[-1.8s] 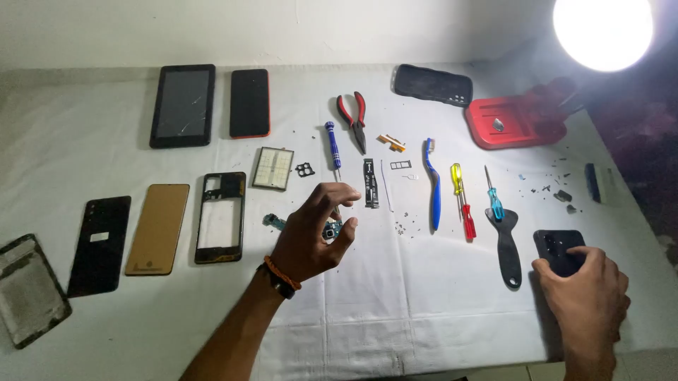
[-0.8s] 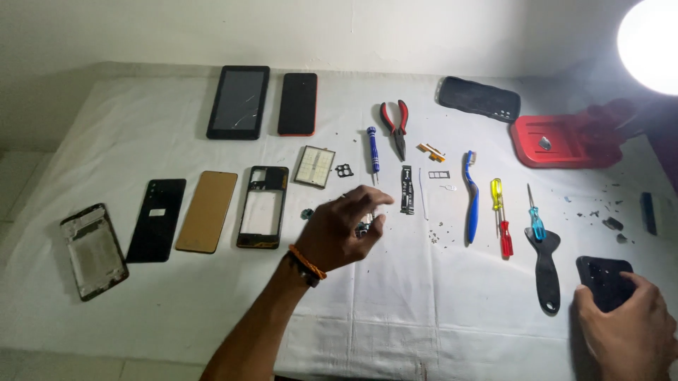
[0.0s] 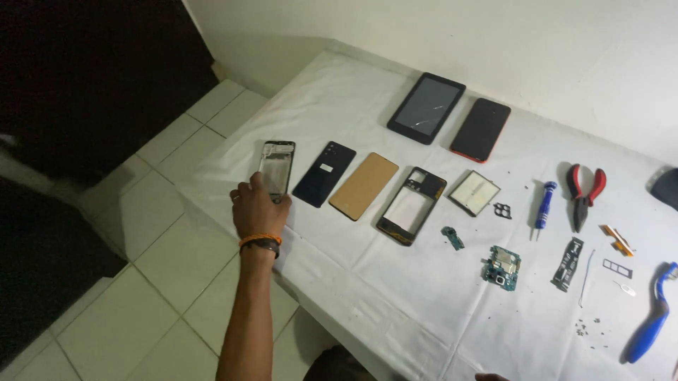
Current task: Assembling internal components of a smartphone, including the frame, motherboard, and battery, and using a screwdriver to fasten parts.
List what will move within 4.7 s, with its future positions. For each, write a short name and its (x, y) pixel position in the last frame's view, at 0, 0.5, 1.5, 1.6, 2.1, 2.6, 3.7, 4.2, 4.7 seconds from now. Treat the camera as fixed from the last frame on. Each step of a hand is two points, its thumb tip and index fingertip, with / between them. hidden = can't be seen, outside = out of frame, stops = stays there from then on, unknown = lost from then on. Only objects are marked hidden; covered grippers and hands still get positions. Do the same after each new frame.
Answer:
gray metal phone chassis with black rim: (274, 171) (335, 185) (554, 270) (554, 270) (551, 266) (588, 283) (570, 270) (585, 261) (525, 223)
left hand: (285, 201)/(257, 181) (316, 215)/(325, 193) (527, 245)/(535, 240) (527, 246)/(533, 242) (534, 243)/(538, 235) (546, 270)/(562, 260) (536, 259)/(545, 238) (541, 289)/(557, 222) (492, 209)/(523, 188)
right hand: (487, 364)/(484, 367) (492, 357)/(486, 348) (585, 281)/(560, 262) (586, 279)/(560, 262) (578, 282)/(558, 265) (601, 302)/(594, 278) (604, 287)/(596, 267) (604, 292)/(599, 293) (576, 290)/(559, 286)

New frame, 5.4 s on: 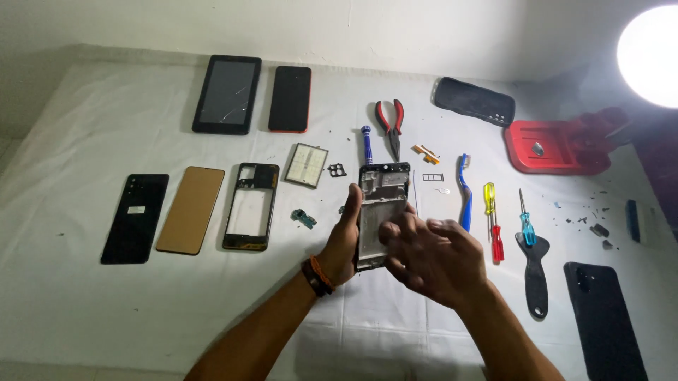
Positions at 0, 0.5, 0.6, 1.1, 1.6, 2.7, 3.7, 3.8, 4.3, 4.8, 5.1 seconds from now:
gray metal phone chassis with black rim: (380, 216) (380, 218) (380, 216) (382, 217) (372, 219) (387, 211) (389, 218) (393, 203) (376, 202) stops
left hand: (346, 179)/(406, 199) (353, 182)/(404, 202) (349, 180)/(409, 208) (356, 177)/(402, 201) (355, 181)/(403, 194) (403, 219)/(385, 179) (378, 215)/(391, 187) (345, 189)/(370, 168) (327, 182)/(341, 171) (324, 185)/(357, 207) (332, 190)/(363, 211)
right hand: (446, 224)/(428, 246) (461, 222)/(431, 245) (468, 224)/(446, 260) (449, 213)/(412, 236) (403, 246)/(400, 254) (401, 229)/(401, 233) (433, 198)/(429, 189) (438, 194)/(435, 188) (417, 208)/(414, 203) (415, 210)/(408, 204) (423, 216)/(402, 212)

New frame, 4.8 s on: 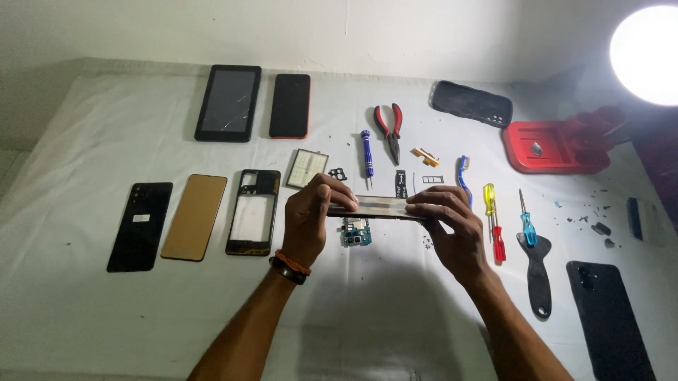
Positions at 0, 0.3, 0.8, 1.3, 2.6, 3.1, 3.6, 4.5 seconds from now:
gray metal phone chassis with black rim: (377, 208) (376, 209) (379, 217) (376, 218) (425, 220) (422, 226) (406, 231) (385, 244)
left hand: (321, 189)/(355, 211) (329, 194)/(360, 214) (336, 194)/(365, 220) (356, 211)/(363, 220) (409, 261)/(424, 225) (415, 267)/(421, 220) (385, 242)/(409, 233) (369, 249)/(385, 252)
right hand: (413, 212)/(405, 207) (420, 218)/(399, 214) (417, 233)/(398, 224) (413, 239)/(396, 223) (454, 192)/(439, 154) (441, 193)/(432, 158) (446, 232)/(431, 224) (406, 250)/(403, 255)

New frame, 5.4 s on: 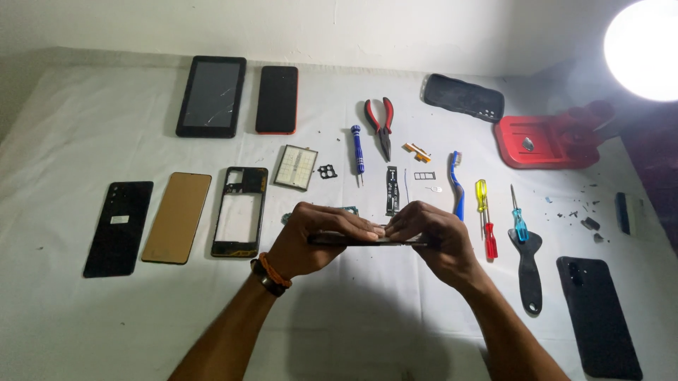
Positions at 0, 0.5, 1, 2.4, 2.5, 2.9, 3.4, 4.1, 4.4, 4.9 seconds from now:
gray metal phone chassis with black rim: (375, 238) (378, 232) (381, 216) (411, 229) (412, 229) (411, 232) (411, 233) (379, 226) (379, 226) (372, 205)
left hand: (359, 242)/(377, 241) (362, 235)/(381, 229) (366, 212)/(373, 192) (421, 289)/(412, 221) (418, 286)/(412, 221) (408, 282)/(414, 223) (400, 280)/(415, 220) (354, 232)/(371, 231) (355, 231)/(372, 231) (350, 204)/(354, 195)
right hand: (399, 242)/(393, 244) (393, 235)/(396, 227) (410, 209)/(414, 191) (425, 210)/(420, 166) (425, 210)/(421, 166) (421, 207)/(420, 166) (425, 208)/(422, 167) (409, 228)/(399, 227) (409, 229)/(399, 227) (404, 218)/(409, 215)

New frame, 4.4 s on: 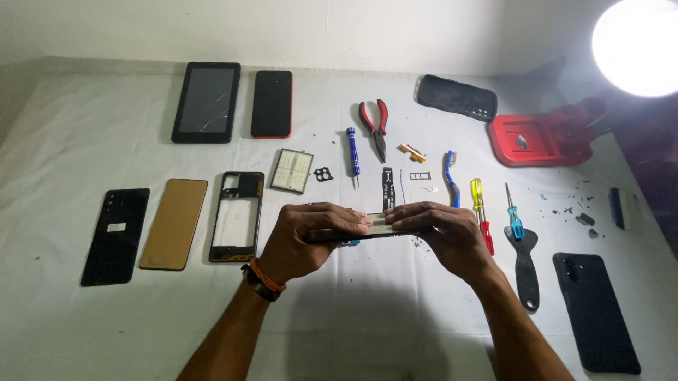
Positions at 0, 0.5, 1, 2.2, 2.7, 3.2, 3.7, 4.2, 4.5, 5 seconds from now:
gray metal phone chassis with black rim: (374, 226) (367, 206) (376, 207) (407, 225) (398, 220) (387, 212) (363, 206) (365, 211) (366, 212) (367, 202)
left hand: (351, 233)/(367, 232) (345, 205)/(348, 196) (346, 208)/(353, 206) (410, 273)/(408, 222) (410, 276)/(398, 204) (400, 262)/(387, 191) (336, 209)/(336, 200) (338, 207)/(337, 192) (339, 209)/(339, 197) (343, 208)/(343, 191)
right hand: (404, 229)/(394, 228) (399, 219)/(404, 215) (409, 211)/(414, 211) (416, 221)/(424, 157) (395, 244)/(410, 164) (380, 258)/(393, 177) (421, 206)/(438, 177) (431, 200)/(418, 189) (433, 201)/(419, 191) (424, 204)/(417, 188)

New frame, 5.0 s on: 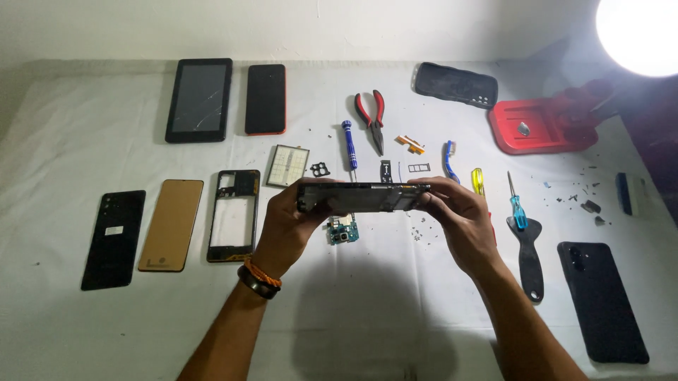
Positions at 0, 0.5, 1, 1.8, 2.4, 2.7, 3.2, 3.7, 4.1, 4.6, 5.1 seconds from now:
gray metal phone chassis with black rim: (363, 198) (370, 202) (412, 219) (388, 223) (375, 212) (377, 213) (370, 228) (366, 228) (367, 227) (371, 222) (374, 213)
left hand: (339, 204)/(338, 187) (348, 212)/(352, 203) (402, 249)/(420, 242) (372, 221)/(366, 190) (364, 215)/(354, 198) (361, 216)/(352, 198) (364, 210)/(360, 195) (361, 210)/(356, 198) (361, 208)/(355, 202) (345, 201)/(351, 181) (347, 207)/(347, 182)
right hand: (422, 198)/(415, 181) (422, 204)/(418, 188) (442, 187)/(436, 150) (420, 199)/(406, 176) (385, 211)/(376, 184) (391, 211)/(381, 184) (385, 227)/(377, 201) (387, 224)/(377, 205) (383, 217)/(378, 193) (386, 205)/(378, 195) (396, 201)/(385, 183)

